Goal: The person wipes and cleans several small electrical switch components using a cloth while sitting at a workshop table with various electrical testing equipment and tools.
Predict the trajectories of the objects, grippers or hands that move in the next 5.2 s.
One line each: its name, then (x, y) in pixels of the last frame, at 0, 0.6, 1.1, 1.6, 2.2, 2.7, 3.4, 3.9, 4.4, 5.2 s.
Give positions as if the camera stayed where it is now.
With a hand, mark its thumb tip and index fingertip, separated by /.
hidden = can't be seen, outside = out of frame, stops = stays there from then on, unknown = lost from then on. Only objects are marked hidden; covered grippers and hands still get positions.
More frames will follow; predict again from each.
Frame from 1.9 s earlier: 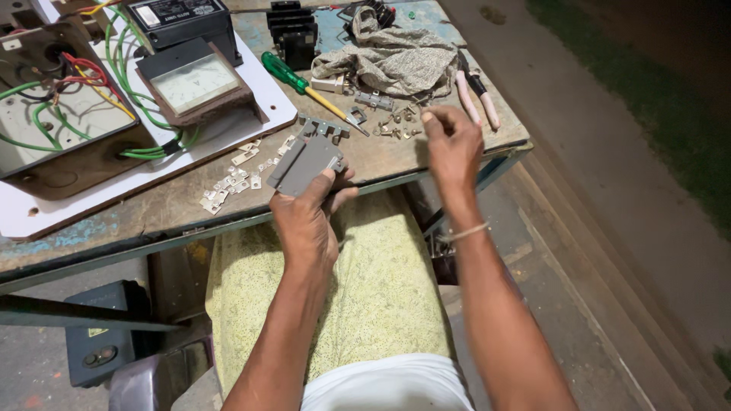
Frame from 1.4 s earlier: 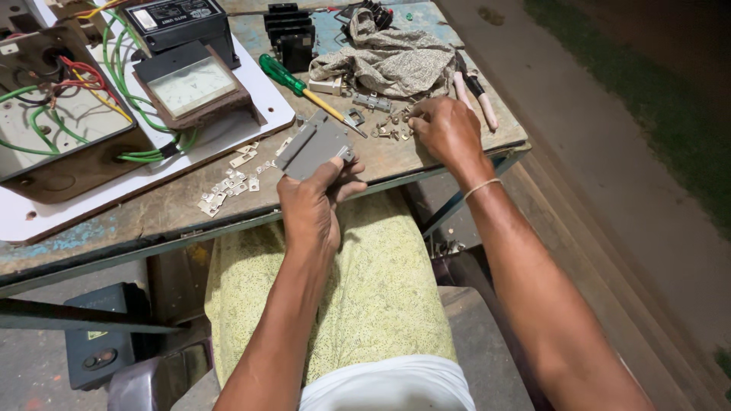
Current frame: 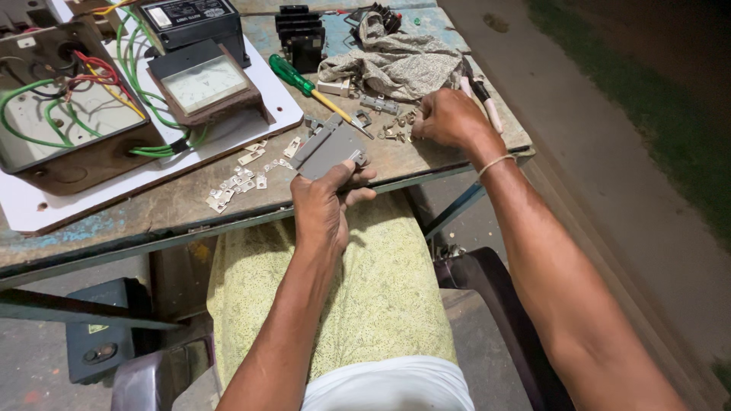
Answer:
small metal screw: (412, 136) (394, 112) (354, 156) (351, 160) hidden hidden hidden hidden hidden hidden
right hand: (416, 133)/(423, 129) (400, 115)/(395, 113) (362, 157)/(358, 147) (359, 158)/(359, 150) (356, 165)/(358, 151) (357, 165)/(360, 154) (358, 167)/(363, 159) (371, 162)/(372, 164) (366, 168)/(371, 165) (368, 168)/(372, 168)

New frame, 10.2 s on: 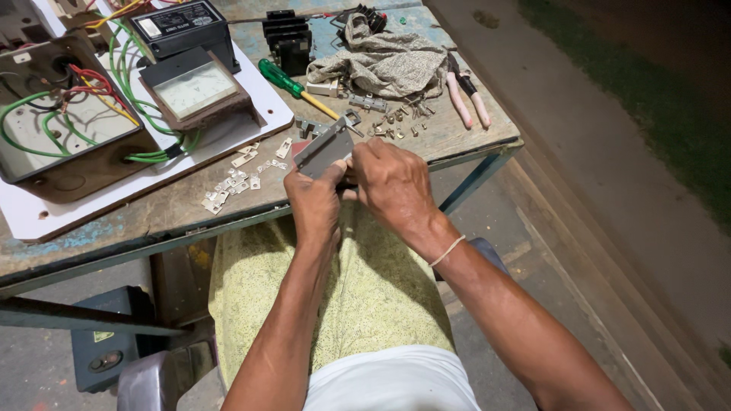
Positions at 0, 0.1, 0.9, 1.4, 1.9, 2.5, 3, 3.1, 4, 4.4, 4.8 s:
right hand: (357, 160)/(366, 166) (358, 158)/(366, 165) (353, 170)/(367, 166) (349, 167)/(363, 164) (352, 161)/(358, 156) (356, 162)/(357, 158) (362, 161)/(359, 152) (356, 167)/(357, 158) stops

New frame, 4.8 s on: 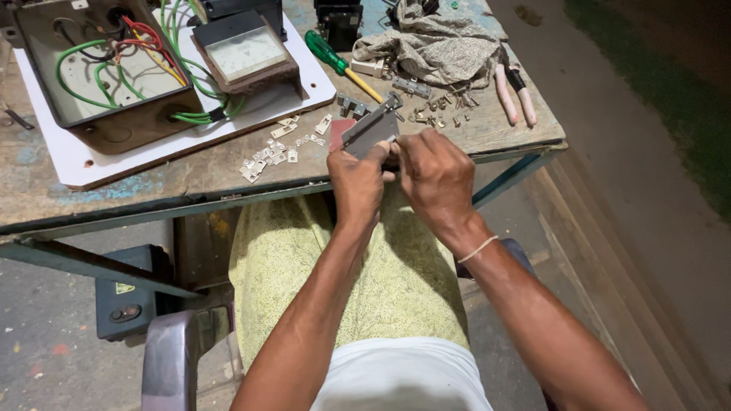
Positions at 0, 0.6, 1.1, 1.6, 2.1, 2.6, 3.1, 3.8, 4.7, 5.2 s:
grey metal plate: (370, 129) (372, 131) (377, 135) (374, 135) (361, 134) (361, 141) (361, 138) (374, 135) (381, 133) (385, 132)
small metal screw: hidden hidden hidden (369, 163) (360, 163) (362, 160) (364, 157) (377, 154) stops
left hand: (385, 146)/(389, 137) (384, 148)/(383, 131) (370, 156)/(381, 147) (356, 154)/(367, 162) (351, 156)/(362, 164) (355, 157)/(364, 164) (359, 163)/(369, 159) (376, 165)/(378, 156) (376, 161)/(379, 158) (369, 171)/(378, 162)
right hand: (403, 145)/(406, 145) (398, 144)/(403, 131) (410, 131)/(405, 140) (413, 130)/(406, 134) (372, 166)/(374, 155) (369, 171)/(366, 161) (373, 166)/(372, 153) (385, 159)/(383, 147) (388, 152)/(390, 148) (397, 151)/(401, 159)

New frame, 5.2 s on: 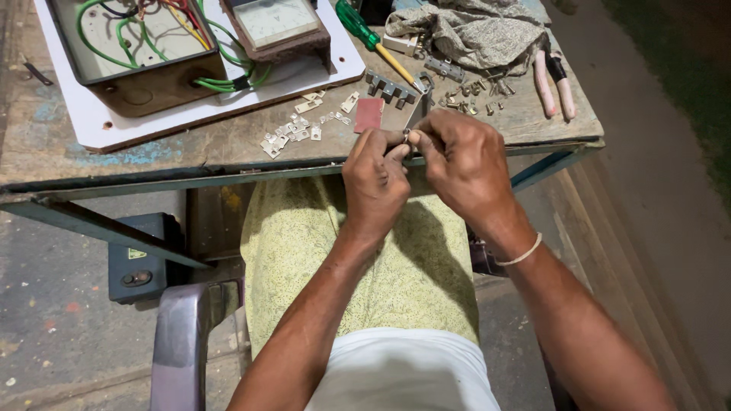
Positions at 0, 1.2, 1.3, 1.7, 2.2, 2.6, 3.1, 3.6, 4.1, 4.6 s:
grey metal plate: (419, 112) (429, 139) (430, 138) (410, 154) (402, 163) (409, 153) (386, 46) (356, 62) stops
patterned grey cloth rag: (475, 32) (475, 32) (475, 32) (475, 32) (475, 32) (475, 32) (475, 32) (462, 9) outside outside
left hand: (392, 154)/(403, 145) (397, 142)/(400, 137) (397, 143)/(399, 137) (371, 128)/(417, 129) (357, 134)/(400, 123) (362, 132)/(393, 120) (354, 111)/(359, 94) (374, 112)/(378, 88) (404, 62)/(404, 43) (424, 14)/outside
right hand: (423, 134)/(427, 144) (451, 133)/(435, 133) (451, 134)/(438, 137) (426, 174)/(417, 155) (410, 192)/(438, 136) (440, 149)/(432, 151) (412, 36)/(408, 40) (445, 18)/outside outside (421, 51)/(414, 38)

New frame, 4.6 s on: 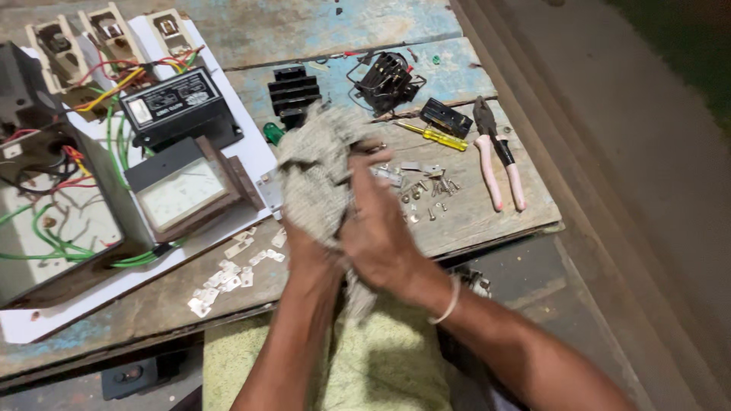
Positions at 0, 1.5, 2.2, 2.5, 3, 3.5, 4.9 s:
patterned grey cloth rag: (323, 183) (517, 272) (504, 254) (497, 247) (486, 235) (480, 230) (435, 179)
left hand: (323, 168)/(338, 134) (376, 210)/(387, 187) (407, 185)/(417, 155) (403, 185)/(415, 162) (402, 170)/(411, 161) (397, 185)/(413, 166) (411, 193)/(436, 156)
right hand: (332, 196)/(325, 179) (548, 261)/(541, 246) (513, 266)/(536, 245) (507, 251)/(512, 233) (489, 235)/(493, 214) (495, 230)/(482, 220) (432, 167)/(451, 147)

